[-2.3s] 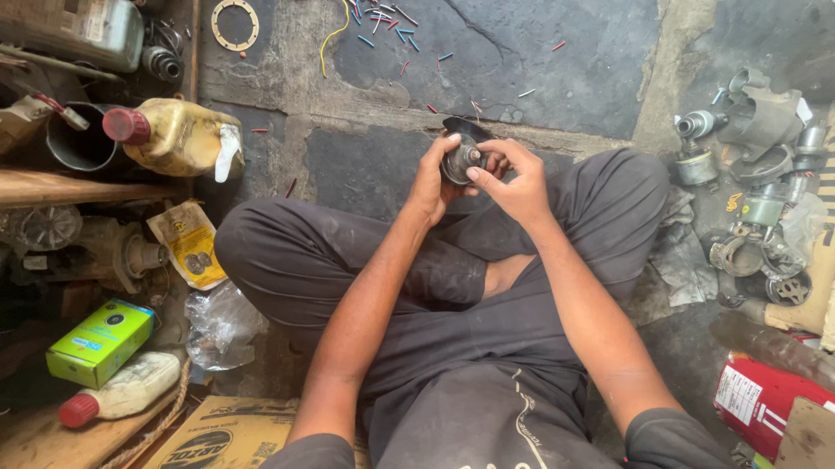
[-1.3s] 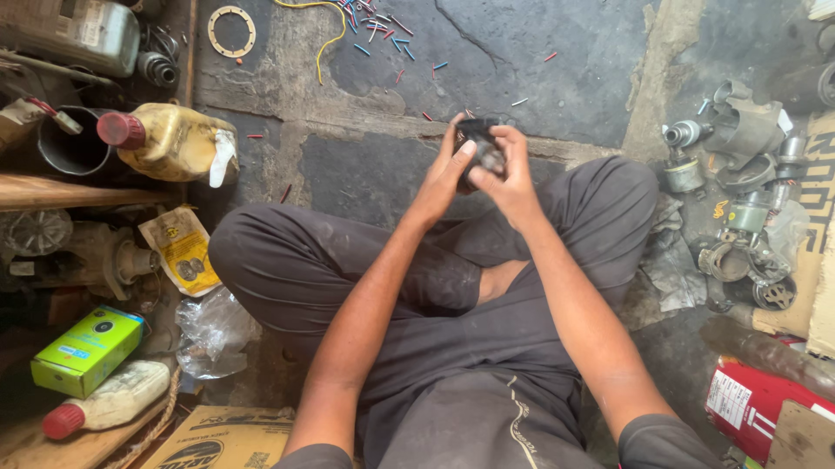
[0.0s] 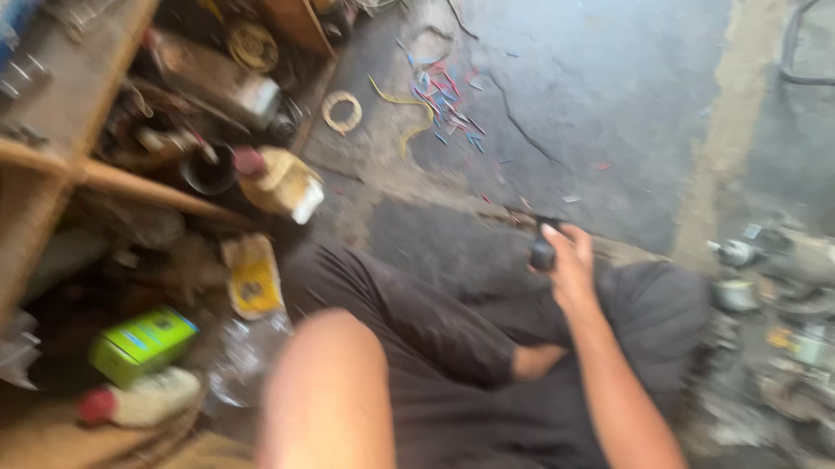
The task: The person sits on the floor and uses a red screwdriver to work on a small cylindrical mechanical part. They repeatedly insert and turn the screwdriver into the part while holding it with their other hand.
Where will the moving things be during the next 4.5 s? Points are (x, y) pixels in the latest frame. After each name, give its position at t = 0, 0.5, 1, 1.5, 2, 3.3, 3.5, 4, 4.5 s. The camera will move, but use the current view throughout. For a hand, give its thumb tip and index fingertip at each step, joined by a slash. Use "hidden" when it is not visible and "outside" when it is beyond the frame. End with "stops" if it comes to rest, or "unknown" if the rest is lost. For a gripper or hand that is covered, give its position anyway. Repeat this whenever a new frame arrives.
black round horn-like mechanical part: (544, 245) (479, 189) (486, 179) (472, 212) (463, 167) (475, 232) (470, 231) (477, 231) (470, 228)
left hand: (532, 197)/(545, 135) (563, 209)/(582, 147) (497, 210)/(470, 131) (465, 169)/(477, 169) (431, 136)/(490, 134) (473, 220)/(480, 199) (471, 213)/(485, 206) (478, 228)/(484, 193) (465, 217)/(476, 193)
right hand: (534, 203)/(536, 197) (483, 172)/(494, 167) (488, 182)/(495, 165) (569, 185)/(521, 165) (620, 184)/(566, 136) (499, 220)/(499, 231) (506, 225)/(500, 225) (504, 229)/(502, 220) (496, 236)/(502, 218)

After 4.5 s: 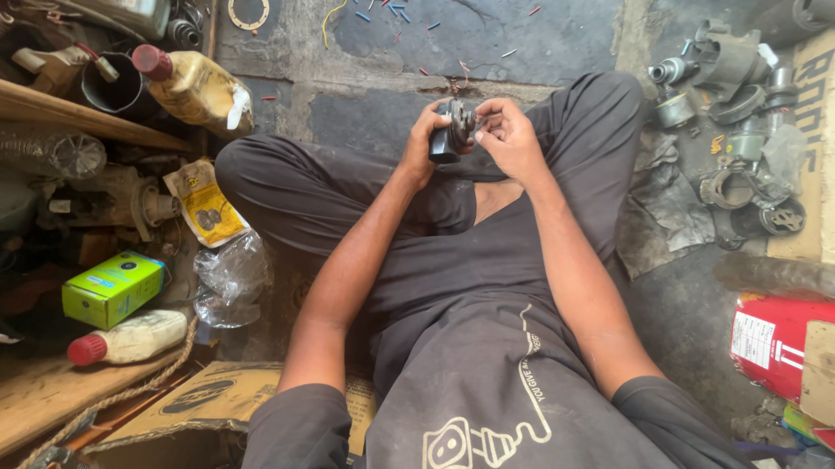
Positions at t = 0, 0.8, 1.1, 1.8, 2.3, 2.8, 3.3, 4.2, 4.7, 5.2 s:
left hand: (442, 118)/(453, 99) (440, 114)/(458, 104) (438, 114)/(459, 106) (442, 115)/(457, 97) (445, 116)/(459, 99) (440, 114)/(455, 97) (442, 116)/(454, 99) (444, 116)/(458, 100) (447, 115)/(459, 97) (460, 141)/(440, 110)
right hand: (476, 131)/(479, 111) (479, 124)/(477, 117) (481, 121)/(484, 111) (488, 114)/(487, 118) (484, 108)/(488, 126) (478, 116)/(483, 121) (479, 112)/(486, 123) (482, 116)/(487, 125) (485, 116)/(487, 116) (473, 127)/(465, 122)

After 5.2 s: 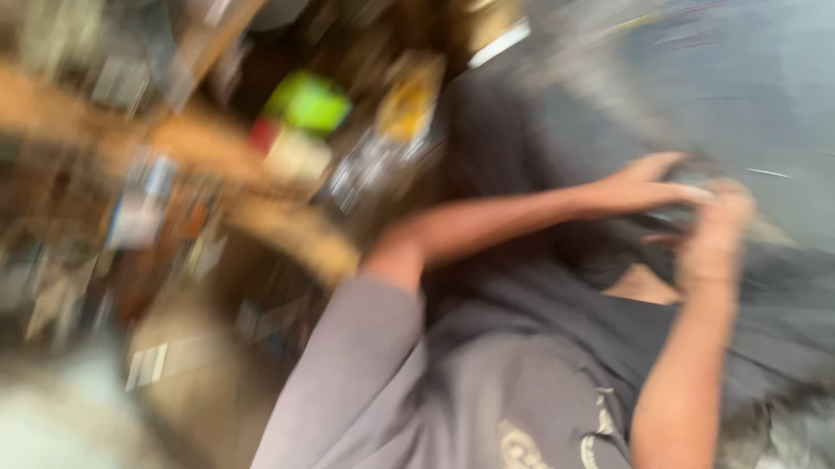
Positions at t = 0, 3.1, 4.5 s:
black round horn-like mechanical part: (691, 195) (659, 270) (669, 276)
red-handled screwdriver: hidden (297, 223) (266, 319)
left hand: (702, 199)/(699, 162) (214, 254)/(207, 248) (80, 341)/(63, 349)
right hand: (723, 198)/(712, 188) (690, 258)/(653, 242) (702, 265)/(655, 248)

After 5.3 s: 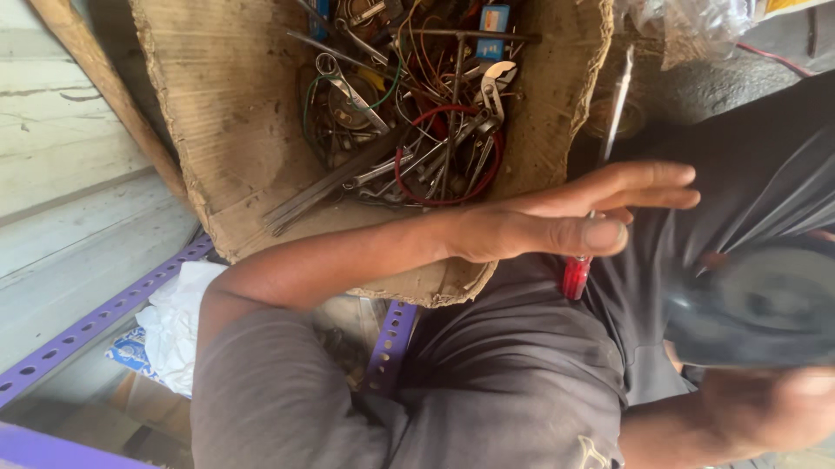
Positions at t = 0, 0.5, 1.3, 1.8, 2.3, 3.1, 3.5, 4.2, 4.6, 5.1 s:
black round horn-like mechanical part: (757, 306) (694, 266) outside outside outside outside outside outside outside hidden
red-handled screwdriver: (599, 182) (599, 182) outside outside outside outside outside outside outside outside
left hand: (595, 243)/(666, 172) (710, 245)/(732, 208) outside outside outside (834, 264)/outside outside outside outside outside
right hand: (785, 352)/(793, 286) (602, 272)/(608, 251) outside (823, 446)/outside outside outside outside outside outside outside

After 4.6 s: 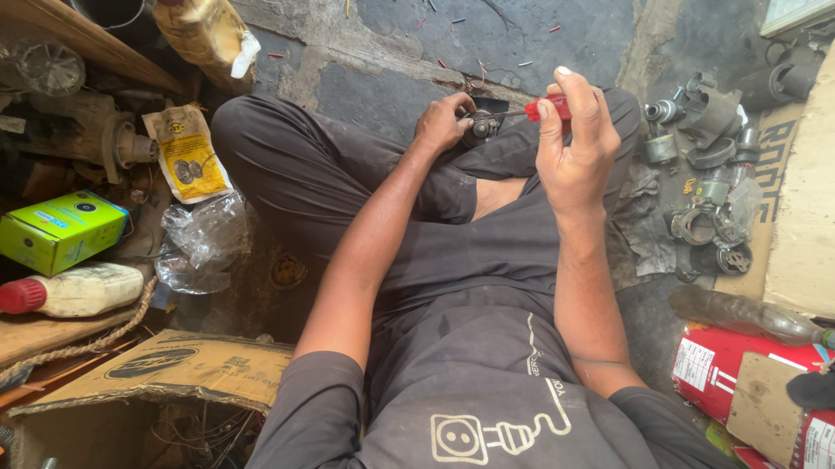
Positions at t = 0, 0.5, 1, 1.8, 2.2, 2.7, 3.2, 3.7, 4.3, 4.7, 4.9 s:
black round horn-like mechanical part: (483, 121) hidden hidden hidden (428, 121) (428, 121) (428, 121) (428, 121) (464, 113) stops
red-handled screwdriver: (526, 112) (540, 105) (522, 119) (498, 94) (386, 79) (445, 120) (451, 133) (494, 121) (526, 126) stops
left hand: (471, 121)/(471, 107) (511, 115)/(517, 98) (533, 130)/(540, 106) (500, 107)/(462, 98) outside/(312, 34) (310, 26)/(339, 53) (345, 36)/(372, 63) (415, 40)/(438, 62) (468, 123)/(464, 98) stops
right hand: (541, 99)/(562, 70) (559, 92)/(585, 72) (583, 89)/(612, 71) (577, 93)/(610, 85) (545, 150)/(568, 112) (506, 171)/(506, 145) (492, 182)/(497, 163) (530, 161)/(548, 142) (552, 128)/(584, 101) stops

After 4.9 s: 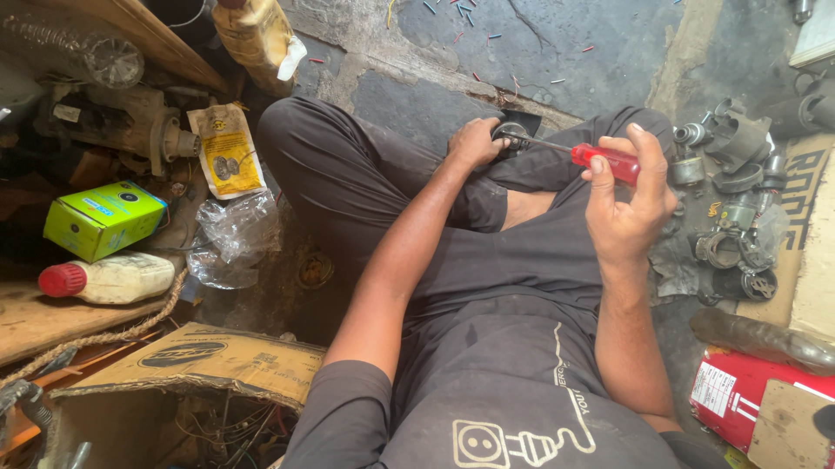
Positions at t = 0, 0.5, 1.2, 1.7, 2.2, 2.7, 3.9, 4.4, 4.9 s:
black round horn-like mechanical part: (513, 133) (516, 134) (518, 137) (512, 139) (519, 141) (529, 138) (537, 141) (548, 150) (547, 145)
red-handled screwdriver: (574, 152) (580, 155) (575, 153) (563, 144) (559, 137) (588, 120) (583, 141) (593, 147) (583, 136)
left hand: (508, 142)/(499, 121) (509, 143)/(499, 121) (509, 151)/(499, 130) (506, 152)/(497, 123) (507, 151)/(496, 132) (508, 157)/(489, 139) (509, 143)/(510, 131) (513, 144)/(515, 133) (514, 143)/(519, 133)
right hand: (598, 154)/(635, 124) (604, 156)/(641, 129) (581, 138)/(619, 138) (579, 156)/(583, 149) (571, 142)/(588, 119) (564, 112)/(616, 90) (576, 151)/(585, 127) (587, 138)/(607, 130) (574, 148)/(591, 122)

